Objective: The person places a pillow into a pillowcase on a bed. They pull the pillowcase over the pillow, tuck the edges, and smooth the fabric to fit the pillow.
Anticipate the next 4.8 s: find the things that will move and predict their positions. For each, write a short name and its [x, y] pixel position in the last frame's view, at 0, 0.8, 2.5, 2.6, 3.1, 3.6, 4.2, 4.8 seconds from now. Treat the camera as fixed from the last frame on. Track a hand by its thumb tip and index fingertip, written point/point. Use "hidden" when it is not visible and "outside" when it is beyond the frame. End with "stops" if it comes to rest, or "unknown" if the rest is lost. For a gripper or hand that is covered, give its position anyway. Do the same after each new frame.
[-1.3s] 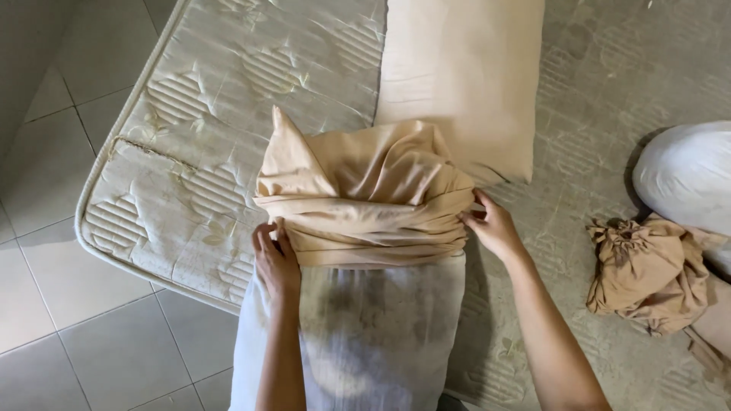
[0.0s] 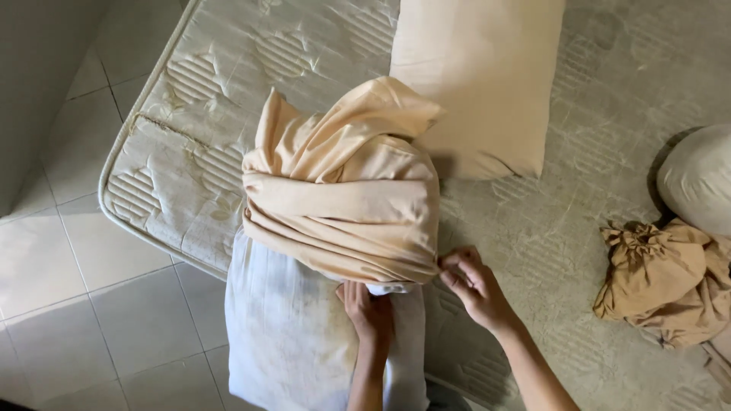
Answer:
peach pillowcase: [343, 194] [367, 199] [390, 208] [387, 198] [372, 207] [362, 207] [364, 210] [377, 206]
stained white pillow: [320, 308] [322, 306] [338, 323] [333, 316] [332, 311] [321, 315] [319, 326] [330, 316]
left hand: [382, 281]/[375, 268] [402, 284]/[389, 256] [499, 302]/[488, 276] [509, 289]/[469, 258] [465, 266]/[466, 277] [443, 276]/[424, 262] [407, 264]/[404, 259] [436, 298]/[433, 300]
right hand: [441, 274]/[435, 274] [446, 270]/[443, 262] [472, 166]/[468, 179] [466, 163]/[457, 179] [468, 237]/[458, 232] [467, 228]/[438, 228] [452, 282]/[443, 286] [459, 261]/[459, 244]

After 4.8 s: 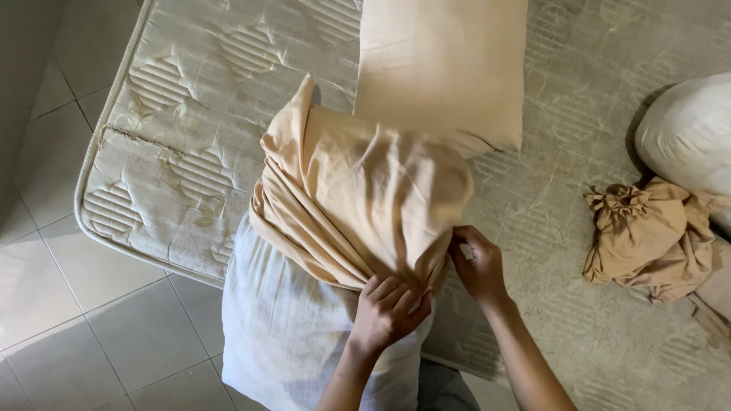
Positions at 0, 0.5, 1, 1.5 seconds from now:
peach pillowcase: [360, 200] [364, 200] [370, 211] [375, 208]
stained white pillow: [320, 314] [324, 314] [323, 316] [344, 313]
left hand: [424, 288]/[421, 291] [418, 277]/[405, 257] [399, 282]/[406, 263] [330, 207]/[297, 217]
right hand: [447, 249]/[446, 232] [450, 255]/[446, 253] [452, 289]/[446, 279] [438, 297]/[436, 291]

